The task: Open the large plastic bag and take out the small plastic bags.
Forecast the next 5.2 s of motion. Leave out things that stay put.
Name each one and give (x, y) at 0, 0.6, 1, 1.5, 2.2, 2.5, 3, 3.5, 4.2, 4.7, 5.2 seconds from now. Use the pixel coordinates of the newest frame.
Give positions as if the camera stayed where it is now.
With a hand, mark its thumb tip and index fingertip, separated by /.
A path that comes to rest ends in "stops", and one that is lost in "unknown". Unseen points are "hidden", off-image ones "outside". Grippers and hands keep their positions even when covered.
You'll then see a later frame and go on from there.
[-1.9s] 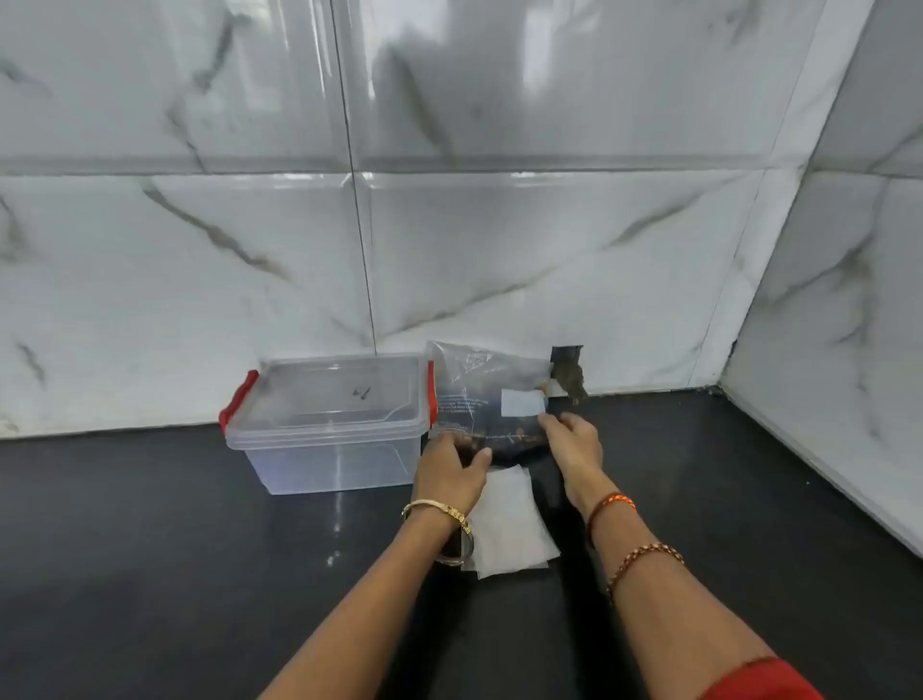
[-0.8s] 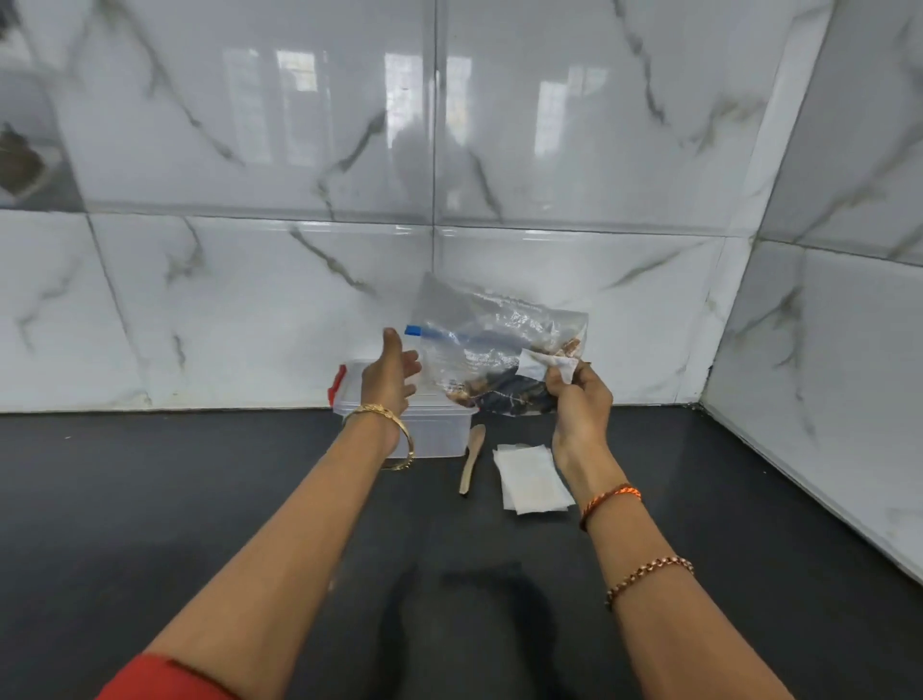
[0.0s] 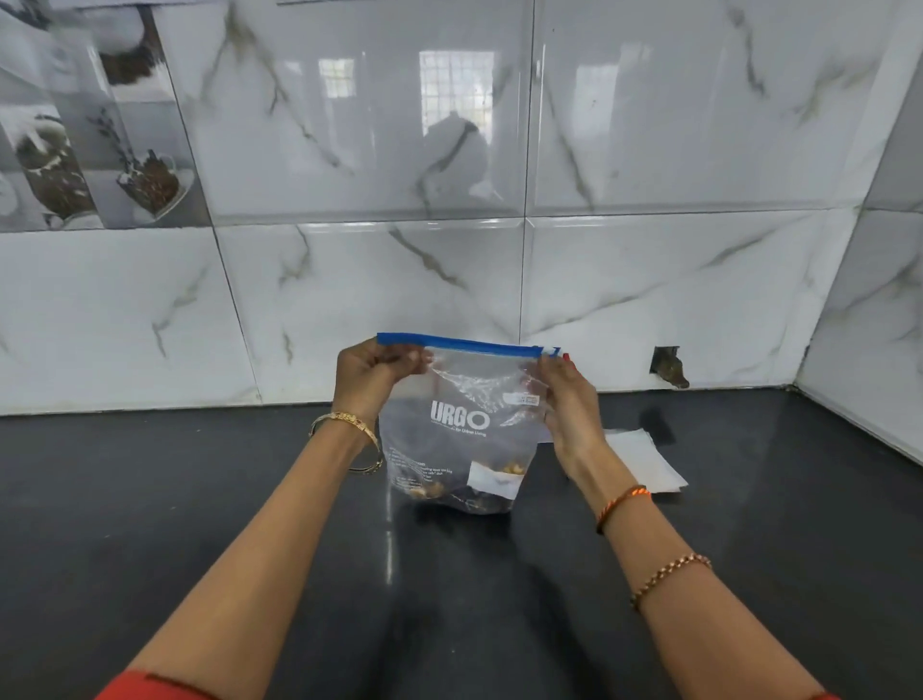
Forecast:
large clear bag with blue zipper: (461, 426) (460, 436) (464, 430) (456, 434) (414, 444) (353, 345) (369, 453) (370, 473) (359, 480) (369, 495) (377, 500)
left hand: (415, 362)/(423, 348) (521, 336)/(520, 329) (462, 328)/(463, 327) (391, 340)/(386, 352) (368, 366)/(382, 348) (290, 293)/(298, 256) (357, 482)/(346, 423) (390, 523)/(362, 449) (329, 513)/(311, 472) (373, 529)/(337, 503) (519, 527)/(505, 505)
right hand: (535, 358)/(523, 358) (523, 352)/(521, 349) (548, 357)/(542, 353) (532, 351)/(529, 343) (471, 374)/(454, 378) (407, 305)/(380, 273) (419, 457)/(412, 426) (408, 499)/(385, 435) (363, 534)/(342, 447) (437, 526)/(404, 510) (599, 476)/(578, 463)

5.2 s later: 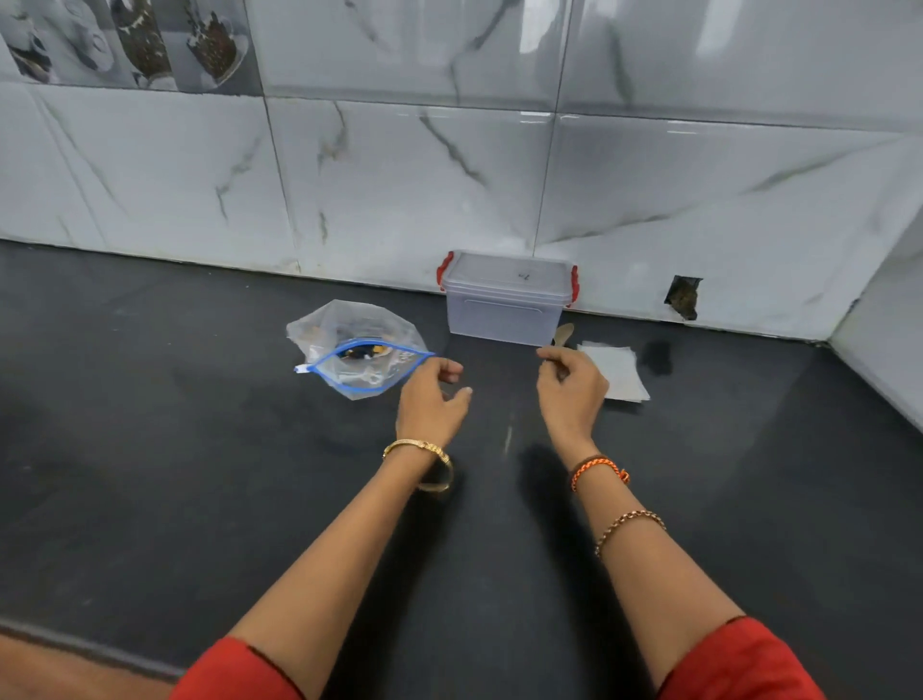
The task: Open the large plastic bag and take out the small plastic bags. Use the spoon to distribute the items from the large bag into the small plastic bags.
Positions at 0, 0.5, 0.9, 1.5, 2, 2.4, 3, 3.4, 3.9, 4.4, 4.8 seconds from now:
small clear plastic bag: (617, 371) (613, 369) (630, 353) (554, 407) (493, 412) (481, 412) (487, 412) (485, 391) (490, 385) (453, 386) (338, 394)
wooden spoon: (561, 339) (561, 339) (561, 339) (561, 339) (561, 339) (561, 339) (561, 339) (557, 345) (561, 332) (545, 295) (421, 357)
left hand: (466, 389)/(460, 371) (605, 392)/(591, 366) (599, 382)/(583, 373) (539, 407)/(539, 413) (520, 451)/(491, 363) (519, 448)/(490, 386) (507, 461)/(504, 412) (510, 418)/(487, 381) (514, 404)/(492, 367) (472, 406)/(448, 362) (365, 412)/(333, 363)
right hand: (552, 365)/(537, 351) (630, 372)/(640, 373) (650, 357)/(646, 367) (581, 366)/(570, 367) (483, 393)/(486, 397) (489, 407)/(496, 394) (475, 424)/(475, 397) (543, 371)/(543, 360) (545, 355)/(548, 342) (544, 327)/(551, 314) (456, 377)/(452, 372)

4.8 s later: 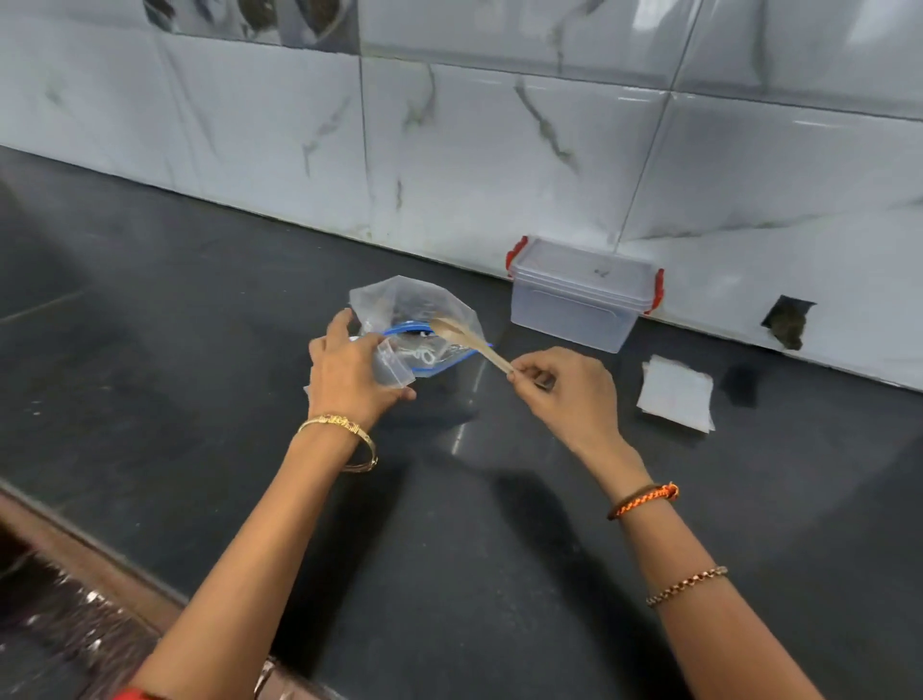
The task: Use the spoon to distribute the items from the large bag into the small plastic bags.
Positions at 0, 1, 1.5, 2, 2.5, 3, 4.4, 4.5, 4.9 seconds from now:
large clear bag with blue zipper: (417, 325) (407, 297) (402, 303) (399, 315) (409, 322) (408, 322) (408, 322) (408, 322) (396, 313)
small clear plastic bag: (387, 368) (394, 325) (356, 332) (348, 338) (358, 342) (407, 369) (380, 360) (364, 353) (350, 335)
wooden spoon: (476, 343) (434, 319) (432, 326) (413, 339) (441, 345) (471, 365) (471, 369) (462, 361) (419, 325)
left hand: (411, 391)/(387, 336) (421, 339)/(406, 299) (391, 331)/(380, 308) (381, 338)/(367, 319) (390, 347)/(364, 314) (434, 386)/(409, 363) (409, 372)/(394, 347) (394, 368)/(378, 339) (383, 348)/(370, 335)
right hand: (511, 371)/(507, 365) (438, 316)/(440, 312) (428, 319)/(430, 332) (413, 336)/(412, 328) (465, 346)/(458, 349) (511, 361)/(506, 368) (523, 363)/(515, 368) (505, 372)/(500, 375) (421, 342)/(422, 343)

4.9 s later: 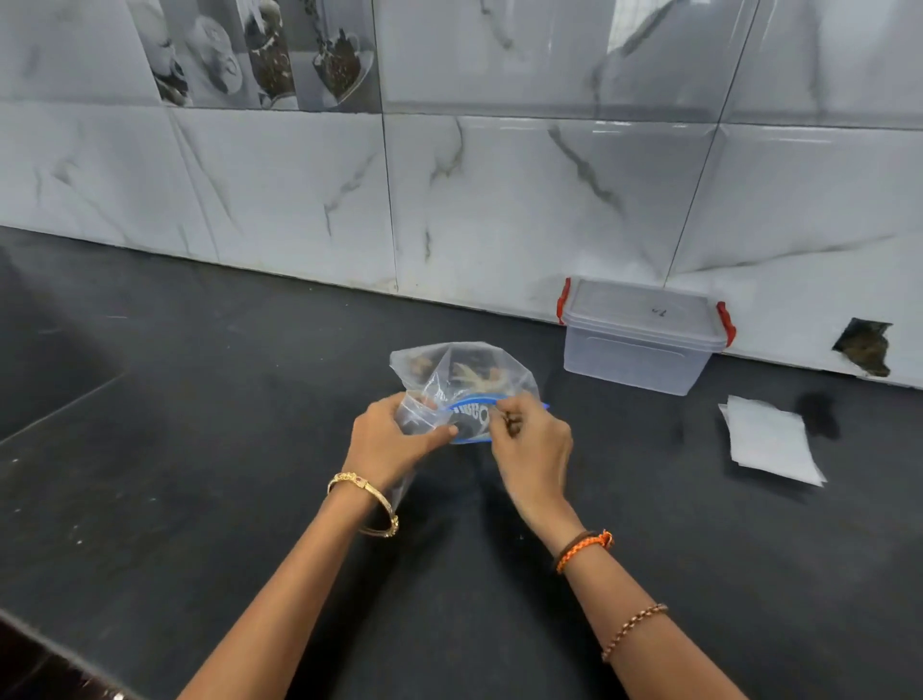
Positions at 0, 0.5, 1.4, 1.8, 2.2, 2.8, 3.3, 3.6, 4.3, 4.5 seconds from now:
small clear plastic bag: (420, 417) (383, 384) (397, 378) (372, 403) (455, 462) (471, 445) (467, 444) (464, 450) (467, 450) (447, 446)
wooden spoon: (480, 390) (476, 380) (483, 399) (510, 425) (524, 435) (534, 428) (527, 425) (536, 433) (510, 442) (520, 422)
left hand: (457, 427)/(442, 415) (426, 377)/(409, 364) (433, 365)/(421, 359) (411, 385)/(387, 366) (489, 473)/(474, 444) (500, 459)/(471, 429) (495, 459)/(467, 426) (496, 461)/(468, 424) (500, 461)/(480, 417) (483, 455)/(459, 411)
right hand: (492, 413)/(495, 415) (485, 403)/(488, 425) (495, 403)/(496, 408) (540, 433)/(550, 439) (562, 442)/(571, 448) (581, 428)/(594, 433) (571, 425)/(582, 430) (589, 426)/(594, 432) (530, 428)/(515, 419) (572, 396)/(572, 392)

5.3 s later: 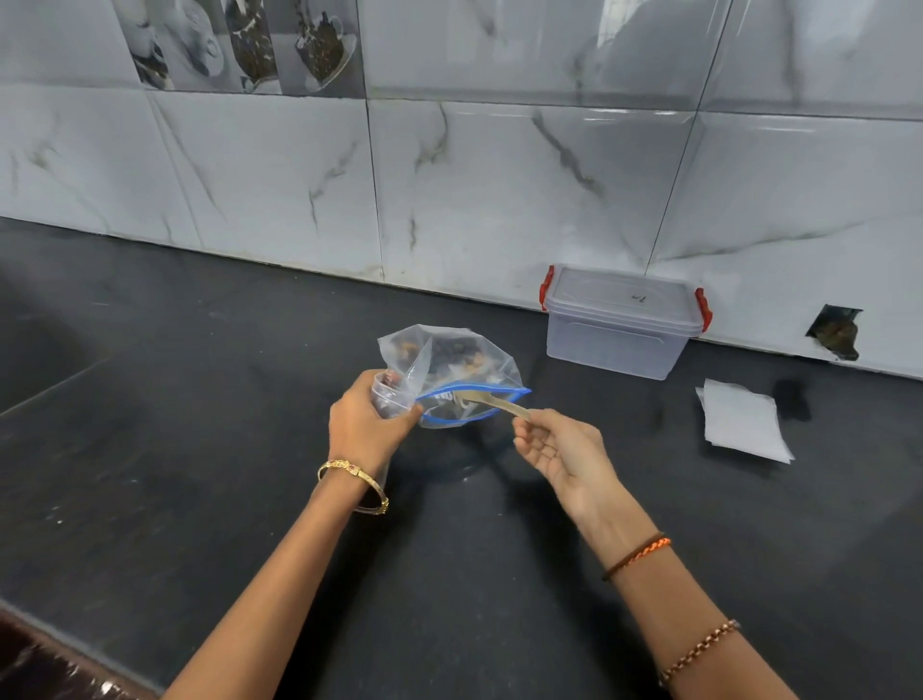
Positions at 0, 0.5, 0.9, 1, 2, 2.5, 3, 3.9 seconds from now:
small clear plastic bag: (391, 400) (395, 395) (372, 366) (389, 367) (379, 375) (376, 372) (404, 350) (363, 399)
wooden spoon: (490, 401) (454, 368) (446, 365) (442, 367) (454, 375) (450, 374) (439, 385) (491, 405)
left hand: (421, 403)/(401, 380) (428, 404)/(410, 382) (404, 370)/(389, 360) (417, 372)/(404, 364) (407, 372)/(393, 358) (407, 378)/(396, 364) (442, 358)/(427, 357) (392, 398)/(372, 372)
right hand: (524, 416)/(519, 416) (454, 390)/(460, 393) (455, 382)/(459, 394) (456, 392)/(455, 400) (473, 396)/(468, 393) (462, 387)/(456, 396) (442, 386)/(436, 395) (530, 408)/(523, 407)

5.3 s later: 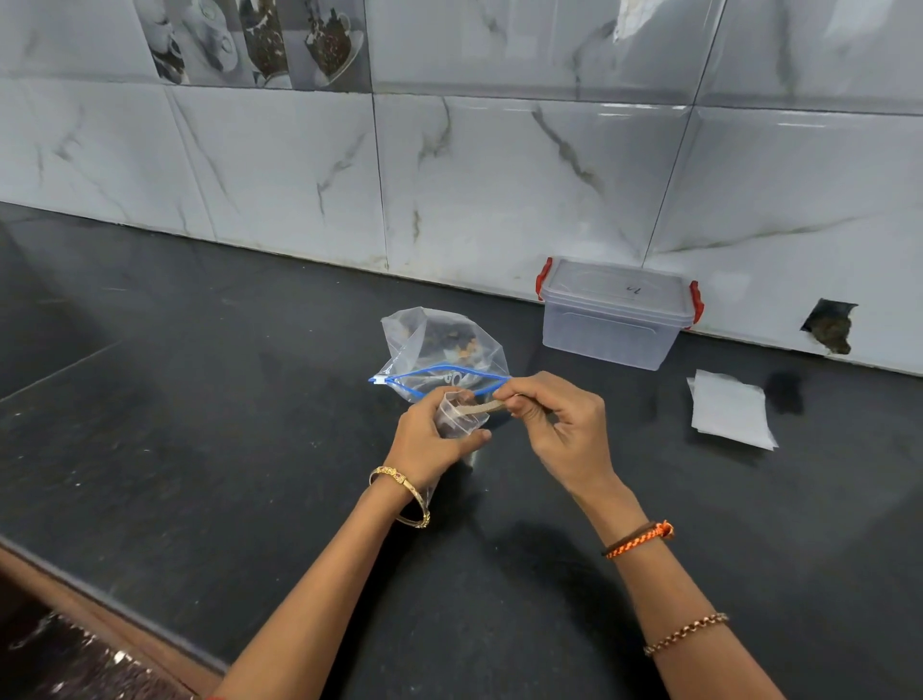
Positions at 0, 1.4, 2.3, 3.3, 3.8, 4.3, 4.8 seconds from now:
small clear plastic bag: (461, 417) (344, 338) (383, 329) (391, 330) (392, 331) (389, 327) (366, 345)
wooden spoon: (483, 407) (435, 347) (442, 346) (438, 349) (439, 348) (435, 354) (473, 375)
left hand: (488, 434)/(477, 396) (370, 330)/(355, 314) (412, 331)/(405, 323) (414, 335)/(409, 324) (415, 339)/(411, 328) (411, 334)/(408, 324) (397, 338)/(382, 325)
right hand: (506, 384)/(492, 382) (435, 410)/(441, 397) (449, 374)/(440, 374) (443, 370)/(439, 365) (450, 366)/(443, 369) (441, 367)/(436, 363) (482, 385)/(478, 385)

